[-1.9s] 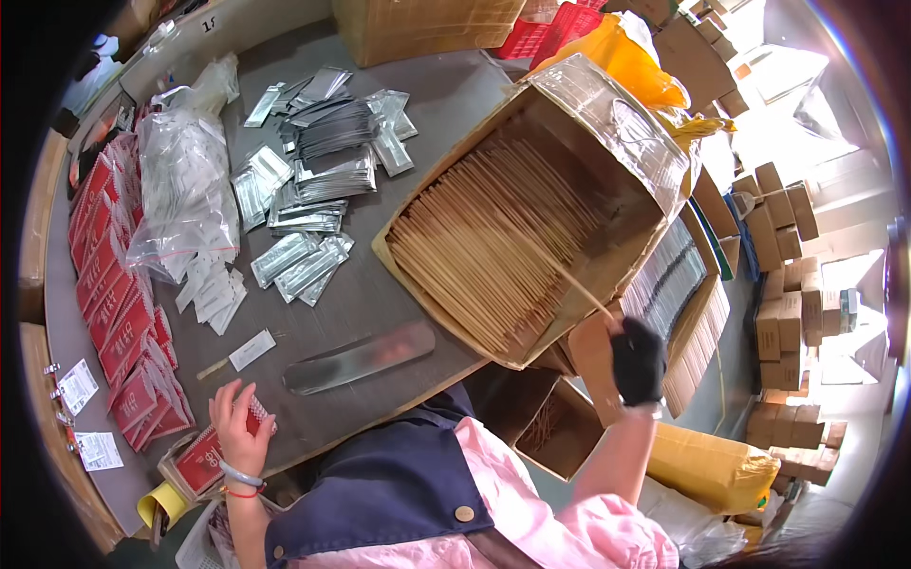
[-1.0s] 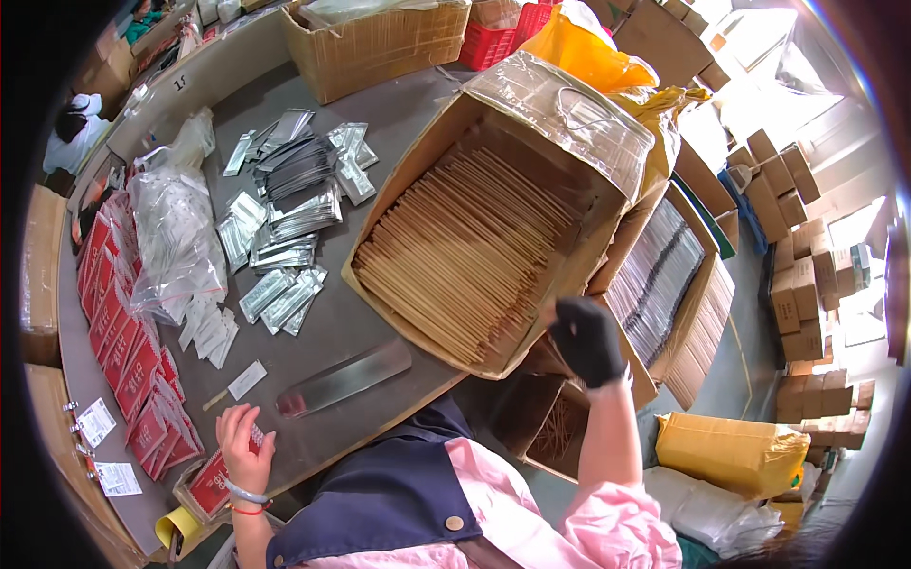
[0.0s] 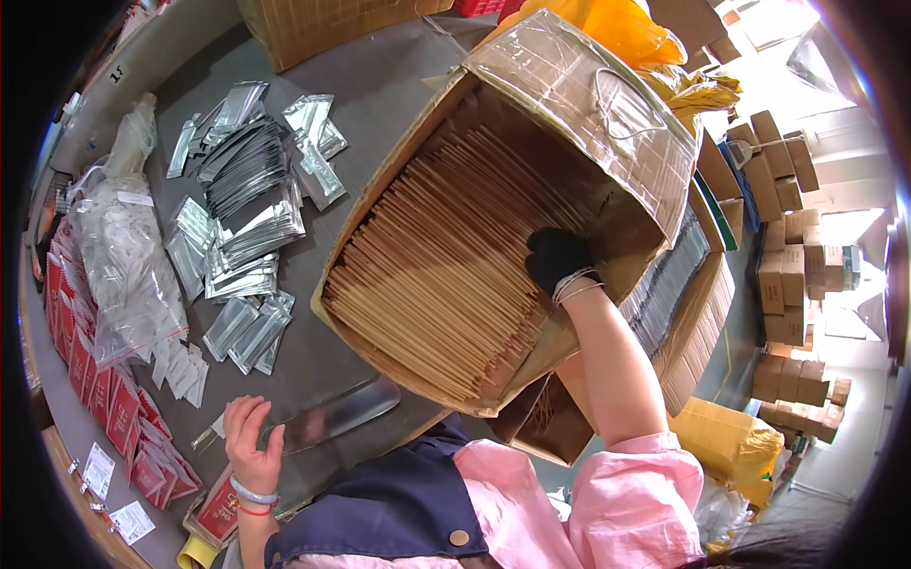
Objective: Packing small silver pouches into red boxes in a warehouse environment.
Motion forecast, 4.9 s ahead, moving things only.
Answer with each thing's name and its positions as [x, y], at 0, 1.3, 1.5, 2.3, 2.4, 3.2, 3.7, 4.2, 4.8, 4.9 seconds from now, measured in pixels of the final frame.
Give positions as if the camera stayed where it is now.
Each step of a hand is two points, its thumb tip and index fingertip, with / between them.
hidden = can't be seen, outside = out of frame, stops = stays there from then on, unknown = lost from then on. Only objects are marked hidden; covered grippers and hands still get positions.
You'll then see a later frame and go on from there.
long metal guide scoop: [335, 415] [335, 415] [335, 415] [332, 406] [313, 419] [297, 449] [273, 462] stops
single wooden chopstick: hidden [524, 446] [570, 450] hidden hidden hidden hidden hidden hidden hidden
small white packet: [223, 422] [223, 422] [223, 422] [223, 422] [223, 422] [223, 422] [223, 422] [239, 413] [244, 367] [242, 361]
right hand: [528, 254]/[532, 257] [527, 488]/[525, 487] [559, 491]/[563, 488] [372, 413]/[355, 378] [358, 423]/[338, 397] [345, 448]/[315, 416] [306, 466]/[275, 437] [287, 382]/[267, 344] [506, 290]/[513, 274] [509, 291]/[513, 276]

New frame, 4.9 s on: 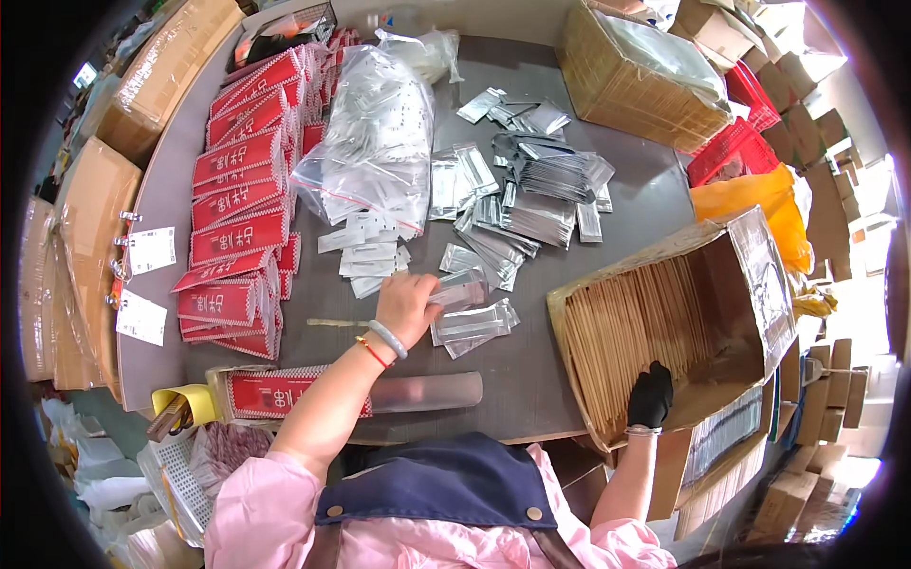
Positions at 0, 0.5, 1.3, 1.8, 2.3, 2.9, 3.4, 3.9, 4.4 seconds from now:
long metal guide scoop: [410, 393] [410, 393] [443, 385] [465, 382] [417, 388] stops
red printed sleeve: [299, 394] [301, 392] [308, 396] [217, 317] stops
pair of wooden chopsticks: [648, 341] [458, 386] hidden hidden hidden hidden hidden hidden hidden
pair of wooden chopsticks: hidden hidden hidden hidden hidden hidden [668, 327] [577, 362] [450, 357]
small white packet: [450, 294] [413, 397] hidden hidden hidden hidden hidden hidden hidden
small silver pouch: [461, 286] [433, 393] hidden hidden hidden hidden hidden hidden hidden
small white packet: hidden hidden hidden hidden hidden [341, 238] [402, 259] [413, 321] [427, 386]
small silver pouch: hidden hidden hidden hidden hidden [455, 289] [455, 289] [467, 287] [439, 384]
left hand: [438, 313]/[437, 288] [397, 410]/[391, 375] [404, 402]/[414, 395] [380, 390]/[341, 350] [379, 389]/[340, 345] [361, 280]/[360, 262] [393, 281]/[385, 280] [450, 309]/[449, 282] [409, 397]/[407, 371]
right hand: [644, 375]/[651, 366] [520, 395]/[504, 378] [447, 411]/[443, 366] [464, 404]/[468, 363] [406, 414]/[401, 371] [654, 369]/[668, 363] [663, 367]/[673, 362] [545, 371]/[543, 362] [506, 376]/[496, 358]

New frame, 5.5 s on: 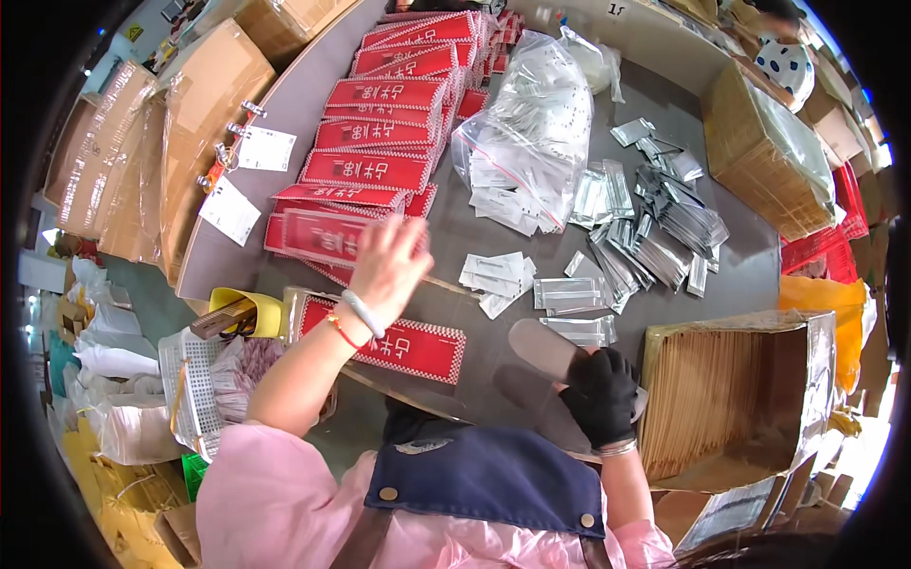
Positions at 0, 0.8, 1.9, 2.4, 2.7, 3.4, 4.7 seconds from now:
long metal guide scoop: [575, 367] [503, 372] [532, 371] [532, 371] [532, 371] [559, 374] [505, 370]
red printed sleeve: [349, 239] [313, 258] [313, 258] [313, 258] [313, 258] hidden hidden
red printed sleeve: [383, 341] [387, 337] [380, 340] [387, 344] [389, 342] [314, 259] [314, 259]
pair of wooden chopsticks: hidden hidden [716, 381] [499, 366] hidden hidden hidden
silver pouch with white packet: hidden hidden [543, 343] [506, 374] hidden hidden hidden
left hand: [415, 271]/[423, 258] [466, 357]/[446, 304] [534, 349]/[528, 335] [482, 392]/[495, 350] [496, 376]/[511, 345] [466, 365]/[445, 307] [555, 341]/[550, 329]
right hand: [559, 389]/[588, 354] [477, 392]/[493, 347] [702, 423]/[717, 413] [535, 384]/[534, 370] [506, 384]/[518, 362] [545, 397]/[569, 365] [694, 423]/[702, 419]

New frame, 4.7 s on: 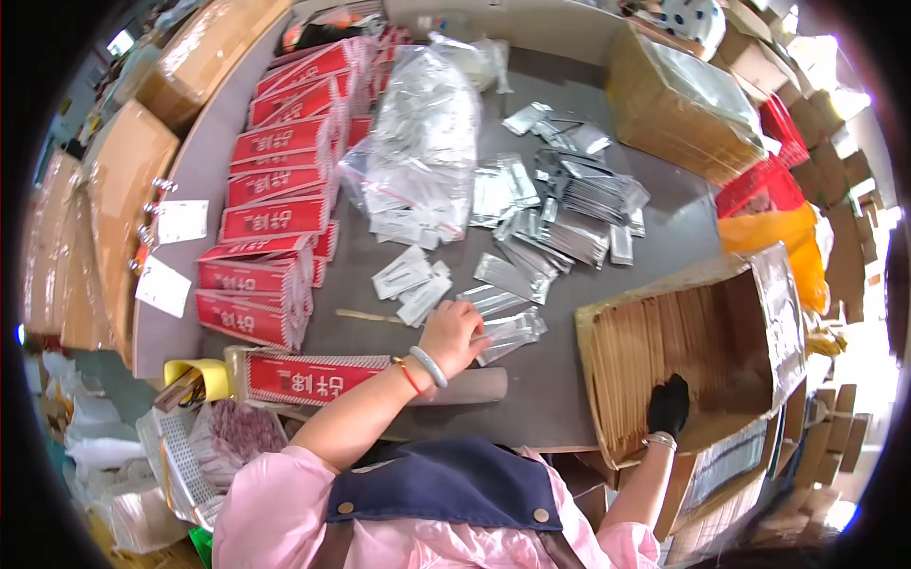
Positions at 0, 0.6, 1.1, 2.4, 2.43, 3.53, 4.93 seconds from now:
long metal guide scoop: [437, 385] [437, 385] [437, 385] [459, 391] [448, 391] [436, 384] [507, 365]
red printed sleeve: [322, 380] [318, 383] [325, 385] [237, 280] stops
red printed sleeve: hidden hidden hidden [316, 376] [318, 374] [315, 382] [278, 306]
pair of wooden chopsticks: hidden [618, 330] [446, 379] hidden hidden hidden hidden
silver pouch with white packet: [504, 331] [444, 385] [445, 388] hidden hidden hidden hidden
left hand: [485, 346]/[476, 335] [420, 393]/[422, 374] [422, 409]/[421, 368] [402, 393]/[366, 341] [401, 390]/[367, 338] [495, 355]/[491, 333] [354, 342]/[357, 334]
right hand: [658, 387]/[666, 382] [645, 379]/[647, 368] [494, 380]/[495, 375] [438, 414]/[444, 377] [430, 414]/[435, 375] [663, 392]/[671, 383] [494, 393]/[513, 355]

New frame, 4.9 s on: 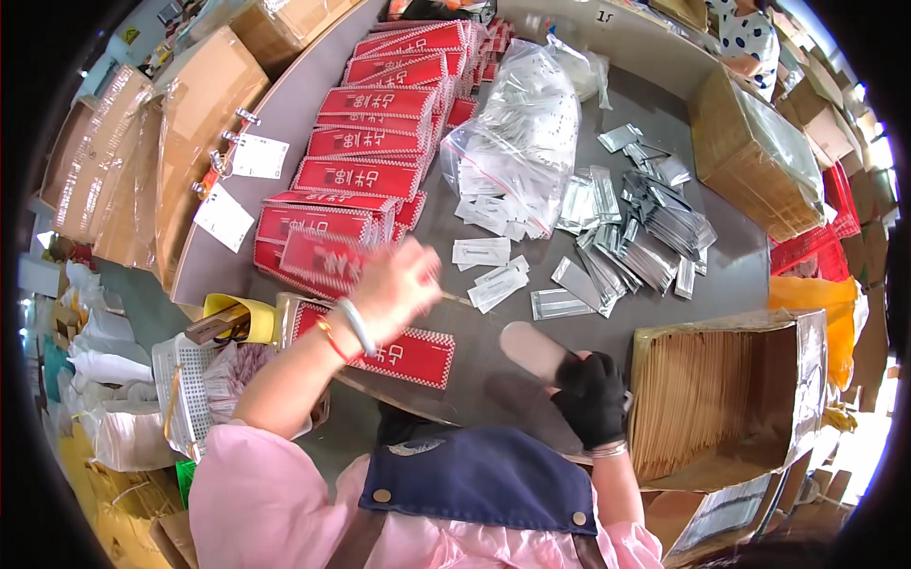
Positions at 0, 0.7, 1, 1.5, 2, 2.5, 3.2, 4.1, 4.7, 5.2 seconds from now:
long metal guide scoop: [564, 368] [511, 382] [495, 373] [495, 373] [495, 373] [495, 373] [495, 373] [495, 373] [517, 364] [528, 357]
red printed sleeve: [346, 262] [309, 229] [309, 229] [309, 229] [309, 229] [309, 229] [309, 229] [309, 229] [309, 229] hidden
red printed sleeve: [376, 346] [373, 339] [369, 345] [369, 345] [369, 345] [369, 345] [373, 346] [376, 344] [380, 347] [304, 234]
pair of wooden chopsticks: hidden hidden hidden hidden hidden [688, 388] [578, 353] [511, 360] hidden hidden
bunch of silver pouches: hidden [607, 267] [607, 267] [580, 276] [556, 299] stops
silver pouch with white packet: hidden hidden hidden hidden hidden [571, 284] [495, 380] [490, 363] hidden hidden
left hand: [422, 314]/[428, 307] [454, 372]/[429, 314] [469, 339]/[467, 299] [468, 295]/[468, 282] [532, 295]/[531, 286] [544, 293]/[560, 272] [474, 368]/[492, 367] [460, 383]/[470, 337] [484, 371]/[500, 352] [455, 360]/[450, 318]
right hand: [545, 393]/[573, 359] [489, 401]/[504, 365] [546, 324]/[569, 295] [565, 312]/[581, 293] [660, 400]/[673, 391] [676, 429]/[681, 427] [614, 390]/[612, 379] [560, 375]/[560, 369] [503, 385]/[521, 348] [518, 381]/[543, 358]

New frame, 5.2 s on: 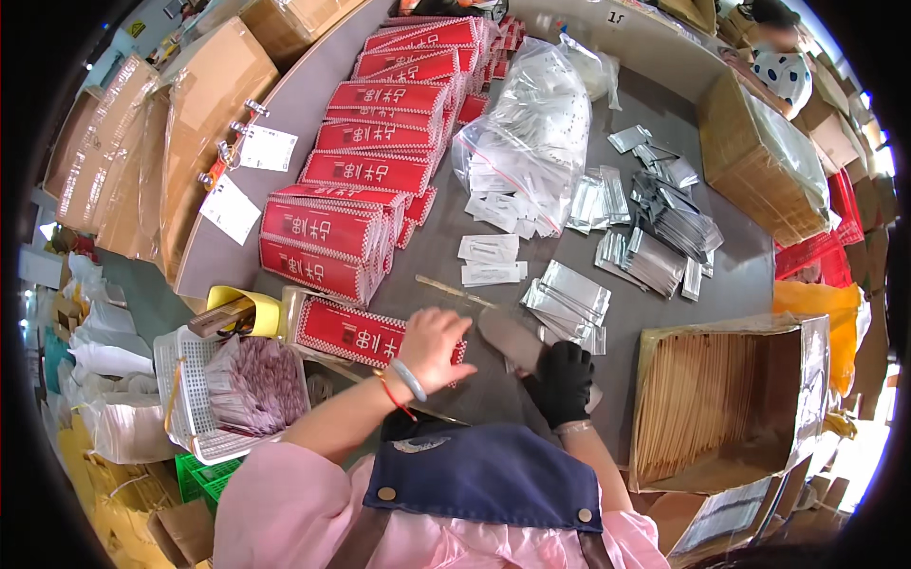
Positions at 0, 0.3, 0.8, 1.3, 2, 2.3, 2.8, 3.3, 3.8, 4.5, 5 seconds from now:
long metal guide scoop: [538, 357] [544, 373] [490, 369] [505, 369] [505, 369] [505, 369] [505, 369] [534, 371] [549, 375] [486, 373] [486, 373]
red printed sleeve: [380, 337] [379, 339] [381, 336] [380, 339] [380, 339] [381, 340] [383, 346] [382, 315] [307, 268] stops
pair of wooden chopsticks: hidden hidden hidden hidden hidden [576, 366] [521, 367] hidden hidden hidden hidden
silver pouch with white packet: hidden hidden hidden hidden [579, 285] [511, 378] [506, 372] hidden hidden hidden hidden
left hand: [464, 358]/[461, 316] [460, 366]/[439, 315] [460, 360]/[443, 308] [481, 280]/[481, 272] [559, 295]/[560, 277] [488, 385]/[496, 360] [479, 390]/[493, 348] [468, 358]/[472, 355] [460, 364]/[433, 311] [487, 291]/[487, 270] [553, 286]/[558, 269]
right hand: [526, 380]/[552, 358] [533, 392]/[557, 362] [471, 392]/[488, 352] [684, 422]/[696, 418] [691, 432]/[699, 427] [616, 403]/[616, 387] [556, 379]/[561, 368] [530, 398]/[551, 358] [540, 398]/[563, 363] [584, 381]/[606, 357] [677, 430]/[685, 427]

